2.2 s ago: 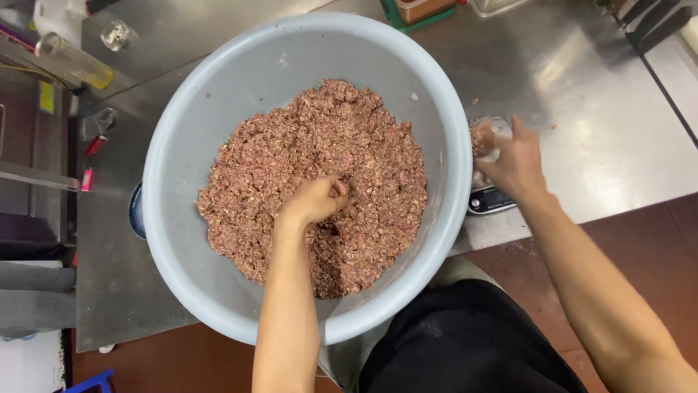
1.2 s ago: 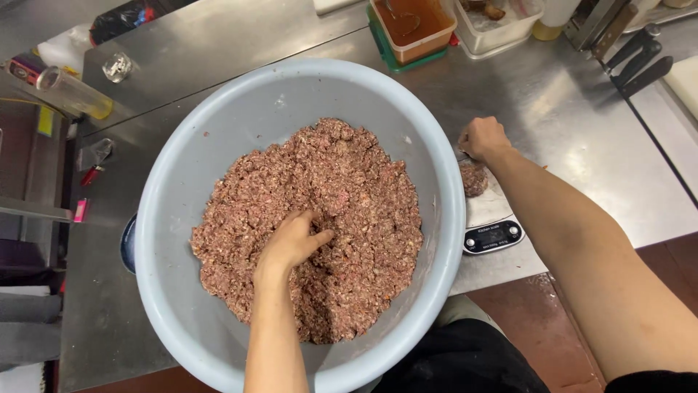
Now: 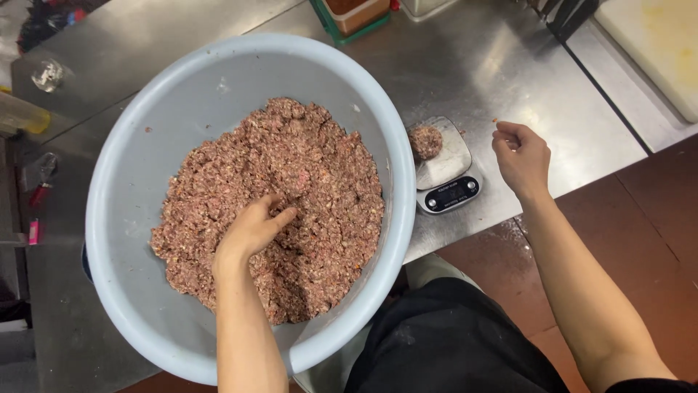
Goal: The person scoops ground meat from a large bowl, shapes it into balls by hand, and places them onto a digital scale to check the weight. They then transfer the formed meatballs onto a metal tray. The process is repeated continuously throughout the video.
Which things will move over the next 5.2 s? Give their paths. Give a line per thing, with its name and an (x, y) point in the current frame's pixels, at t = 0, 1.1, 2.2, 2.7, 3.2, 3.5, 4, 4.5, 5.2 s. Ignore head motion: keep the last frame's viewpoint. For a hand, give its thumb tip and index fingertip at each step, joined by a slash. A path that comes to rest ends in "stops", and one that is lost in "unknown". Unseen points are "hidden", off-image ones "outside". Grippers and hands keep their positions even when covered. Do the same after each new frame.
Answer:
ground meat ball: (424, 142) (424, 142) (424, 142) (424, 142) (424, 142) (425, 137) (403, 52) (232, 201) (260, 181)
left hand: (297, 211)/(281, 201) (290, 216)/(277, 205) (292, 215)/(281, 204) (289, 212)/(278, 205) (281, 212)/(273, 202) (284, 212)/(273, 202) (276, 190)/(280, 183) (206, 175)/(223, 181) (223, 181)/(235, 176)
right hand: (497, 140)/(499, 125) (346, 169)/(345, 170) (485, 92)/(486, 89) (498, 119)/(494, 112) (455, 106)/(444, 102) (418, 147)/(413, 138) (399, 14)/(395, 27) (235, 165)/(239, 179) (244, 141)/(259, 158)

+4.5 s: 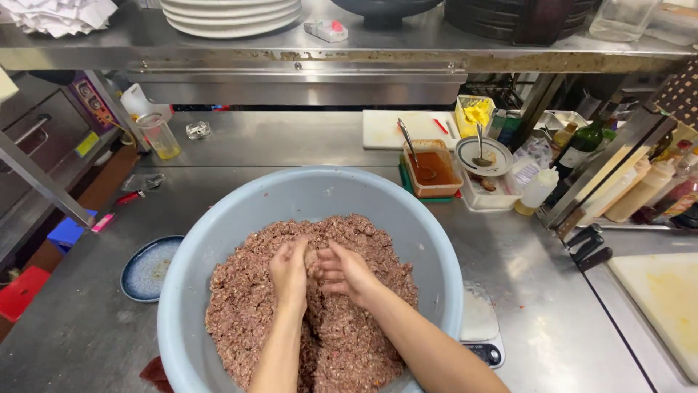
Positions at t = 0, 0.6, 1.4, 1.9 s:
ground meat ball: (312, 265) (347, 259) (362, 248) hidden
left hand: (307, 238)/(311, 248) (310, 249)/(315, 250) (302, 248)/(309, 248) (284, 250)/(304, 264)
right hand: (327, 241)/(316, 254) (349, 228)/(349, 244) (363, 225)/(364, 235) (266, 269)/(264, 279)

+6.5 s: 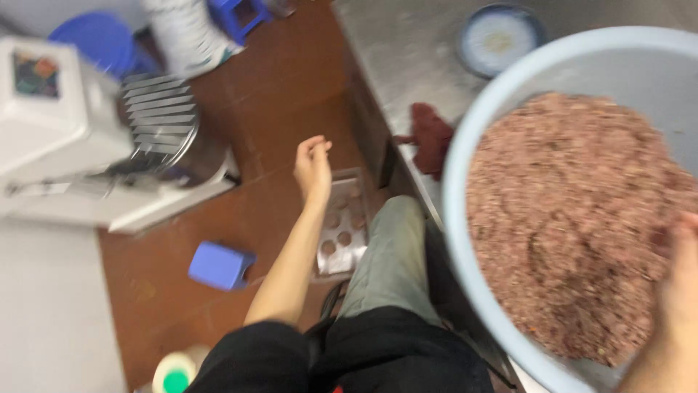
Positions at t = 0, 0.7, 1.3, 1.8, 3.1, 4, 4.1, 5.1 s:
ground meat ball: hidden hidden hidden hidden outside outside outside (643, 210)
left hand: (320, 146)/(322, 139) (689, 235)/outside (695, 205)/(691, 199) (690, 201)/(683, 201) (672, 208)/(680, 200) outside outside (654, 173)/(647, 195)
right hand: (682, 226)/(673, 221) (574, 242)/(577, 244) (553, 272)/(578, 273) (542, 252)/(553, 243) outside outside outside outside

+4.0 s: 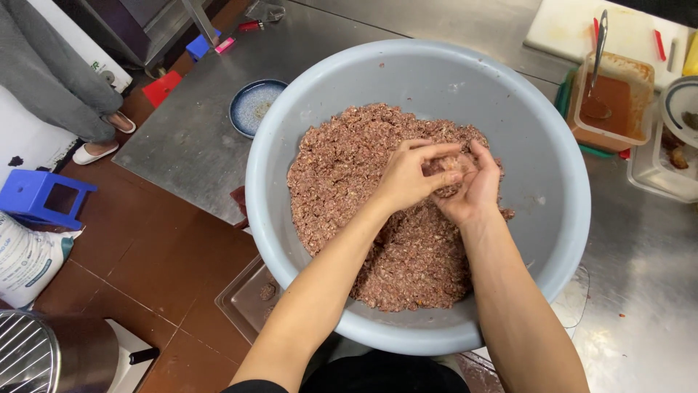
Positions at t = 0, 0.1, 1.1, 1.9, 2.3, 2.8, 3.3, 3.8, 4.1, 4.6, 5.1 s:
ground meat ball: (446, 175) (445, 173) (405, 175) (407, 175) (408, 175) (395, 165) (401, 169) (449, 187) (421, 183) (418, 175) (464, 174)
left hand: (457, 178)/(452, 149) (463, 176)/(460, 154) (396, 147)/(408, 161) (445, 161)/(446, 143) (396, 144)/(409, 159) (388, 136)/(395, 150) (408, 138)/(412, 149) (415, 141)/(431, 141) (417, 158)/(437, 170) (426, 141)/(441, 147) (399, 133)/(417, 137)
right hand: (476, 146)/(447, 151) (467, 145)/(437, 153) (428, 155)/(427, 143) (435, 156)/(423, 160) (475, 141)/(464, 134) (399, 185)/(407, 161) (446, 150)/(445, 143) (467, 153)/(450, 169) (429, 160)/(423, 169) (458, 147)/(428, 154) (494, 142)/(478, 154)

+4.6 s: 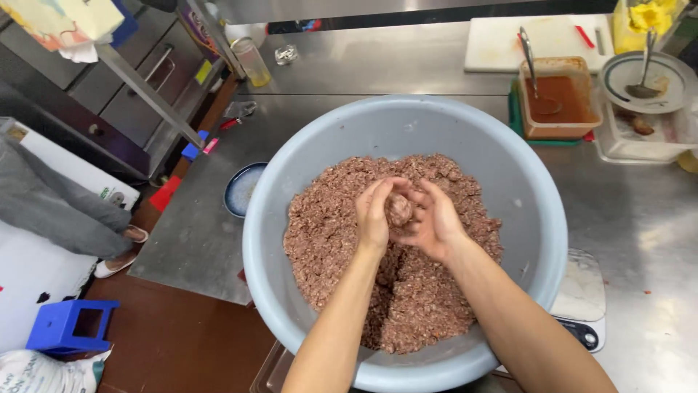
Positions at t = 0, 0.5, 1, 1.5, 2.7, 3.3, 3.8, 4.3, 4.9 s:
ground meat ball: (399, 210) (441, 197) (684, 260) (570, 285) (573, 287) (579, 255) (406, 194) (395, 201) (401, 207)
left hand: (389, 181)/(405, 182) (367, 180)/(385, 178) (359, 175)/(374, 179) (364, 183)/(376, 186) (371, 186)/(376, 188) (380, 188)/(389, 189) (371, 179)/(400, 185) (391, 182)/(392, 163) (376, 189)/(394, 192)
right hand: (419, 178)/(399, 190) (451, 164)/(442, 177) (688, 224)/(680, 230) (643, 352)/(669, 349) (576, 305)/(599, 290) (584, 227)/(581, 245) (381, 188)/(388, 173) (402, 173)/(372, 186) (393, 172)/(394, 203)

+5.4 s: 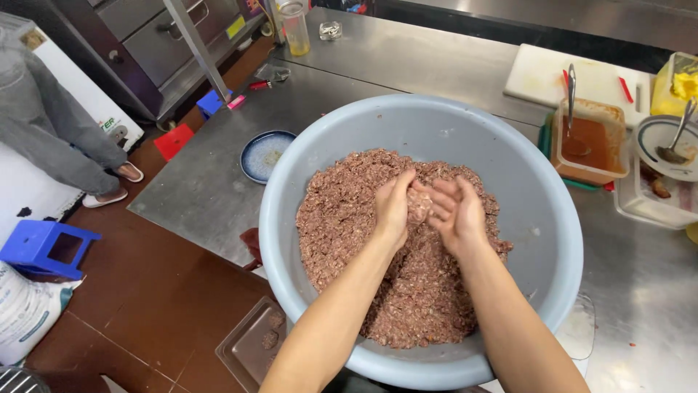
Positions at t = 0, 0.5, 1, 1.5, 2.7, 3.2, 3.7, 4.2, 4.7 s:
ground meat ball: (419, 204) (415, 210) (411, 217) hidden hidden (410, 211) (418, 214) hidden hidden
left hand: (414, 171)/(421, 188) (445, 202)/(451, 187) (413, 187)/(427, 196) (441, 193)/(442, 180) (431, 195)/(429, 180) (399, 183)/(419, 192) (409, 187)/(414, 197) (436, 197)/(438, 185) (409, 189)/(420, 196)
right hand: (459, 173)/(433, 180) (440, 177)/(423, 195) (417, 196)/(418, 188) (440, 180)/(416, 196) (432, 169)/(424, 199) (414, 187)/(407, 196) (430, 187)/(411, 189) (431, 178)/(414, 183) (410, 195)/(405, 184)

